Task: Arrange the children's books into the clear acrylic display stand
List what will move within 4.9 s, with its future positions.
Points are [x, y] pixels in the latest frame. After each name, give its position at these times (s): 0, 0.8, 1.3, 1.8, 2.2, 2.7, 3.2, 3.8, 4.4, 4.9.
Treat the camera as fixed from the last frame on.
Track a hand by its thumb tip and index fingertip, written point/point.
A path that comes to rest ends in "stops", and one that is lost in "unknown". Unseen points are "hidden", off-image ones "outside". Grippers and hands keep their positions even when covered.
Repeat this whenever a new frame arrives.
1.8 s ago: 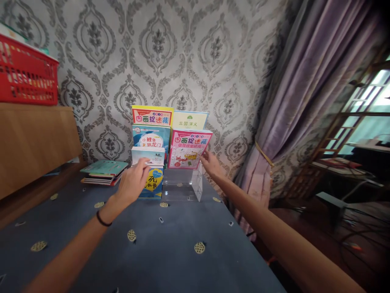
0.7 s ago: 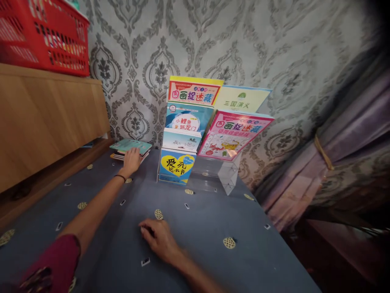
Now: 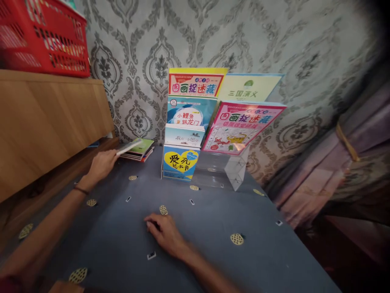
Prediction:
teal Journey to the West book: [129, 147] [128, 228] [130, 229] [128, 228] [126, 225] [125, 225] [126, 225] [125, 224] [124, 225] [125, 227]
left hand: [119, 155]/[118, 156] [143, 235]/[152, 222] [124, 205]/[129, 195] [111, 196]/[118, 191] [110, 195]/[116, 192] [120, 191]/[125, 192] [120, 190]/[126, 192] stops
right hand: [147, 224]/[141, 223] [160, 212]/[157, 204] [157, 215]/[156, 203] [135, 224]/[131, 213] [93, 260]/[84, 250] [92, 259]/[83, 249] [93, 259]/[87, 243] [93, 254]/[90, 237] [95, 247]/[93, 230] [101, 236]/[98, 222]

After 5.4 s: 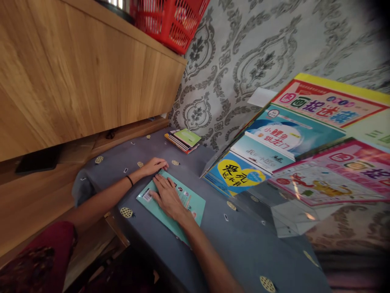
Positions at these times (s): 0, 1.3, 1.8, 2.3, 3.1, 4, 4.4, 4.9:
left hand: [168, 163]/[168, 168] [167, 162]/[167, 167] [161, 176]/[167, 173] [164, 176]/[168, 174] [171, 183]/[174, 179] [172, 183]/[174, 178] [173, 183]/[174, 177] [197, 204]/[204, 203]
right hand: [150, 191]/[151, 179] [154, 183]/[158, 171] [158, 184]/[163, 173] [163, 188]/[169, 178] [172, 196]/[180, 184] [191, 207]/[195, 196] [197, 207]/[198, 197] [220, 202]/[209, 191]

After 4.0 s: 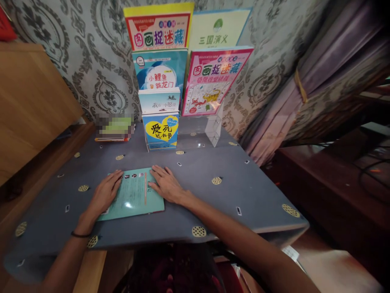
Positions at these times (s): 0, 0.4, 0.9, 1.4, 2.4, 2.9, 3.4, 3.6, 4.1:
left hand: [122, 180]/[125, 173] [122, 180]/[124, 173] [148, 178]/[156, 171] [150, 176]/[161, 170] [158, 191]/[164, 183] [157, 202]/[166, 192] [159, 217]/[167, 205] [158, 220]/[168, 208] [154, 214]/[155, 197]
right hand: [149, 183]/[148, 172] [152, 179]/[151, 170] [161, 162]/[154, 160] [161, 161]/[155, 159] [160, 163]/[154, 164] [159, 163]/[153, 165] [159, 165]/[153, 166] [159, 165]/[153, 167] [155, 175]/[151, 175]

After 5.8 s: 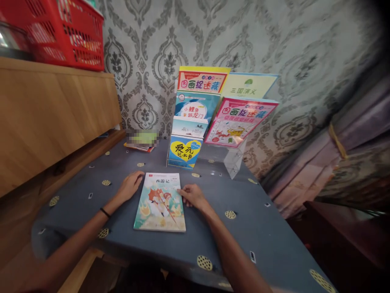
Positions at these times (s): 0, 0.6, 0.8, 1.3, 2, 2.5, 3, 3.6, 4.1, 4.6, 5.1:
left hand: [142, 177]/[145, 177] [141, 176]/[146, 169] [140, 175]/[145, 168] [141, 175]/[145, 168] [142, 177]/[146, 170] [143, 177]/[148, 172] [145, 178]/[149, 174] [152, 180]/[152, 175] [157, 177]/[156, 176] [159, 178]/[161, 175] [162, 178]/[164, 176]
right hand: [175, 190]/[182, 196] [170, 191]/[171, 181] [159, 189]/[158, 181] [142, 187]/[141, 179] [144, 186]/[144, 179] [152, 188]/[152, 179] [164, 186]/[164, 178] [167, 183]/[167, 176] stops

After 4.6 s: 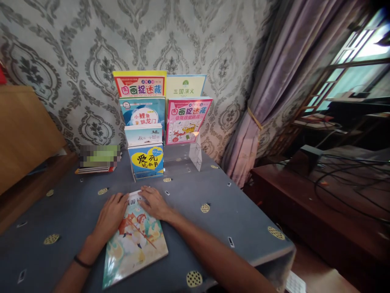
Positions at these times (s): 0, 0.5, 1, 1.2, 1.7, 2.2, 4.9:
left hand: [126, 201]/[129, 195] [130, 200]/[133, 195] [135, 198]/[138, 194] [136, 199]/[139, 192] [139, 195]/[142, 191] [142, 196]/[144, 192] [151, 198]/[151, 190]
right hand: [139, 203]/[137, 194] [139, 203]/[137, 194] [139, 201]/[137, 194] [141, 198]/[139, 192] [143, 196]/[140, 191] [145, 192]/[142, 189] unknown

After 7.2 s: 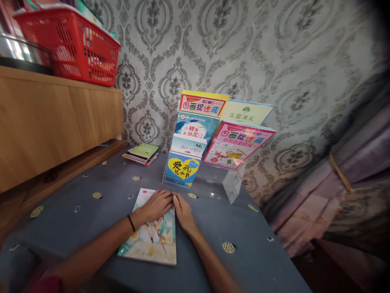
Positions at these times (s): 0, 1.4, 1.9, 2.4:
left hand: [173, 204]/[174, 201] [171, 233]/[176, 223] [171, 232]/[175, 226] [169, 252]/[176, 240]
right hand: [174, 197]/[169, 194] [173, 204]/[168, 198] [174, 214]/[168, 203] [173, 212]/[168, 202]

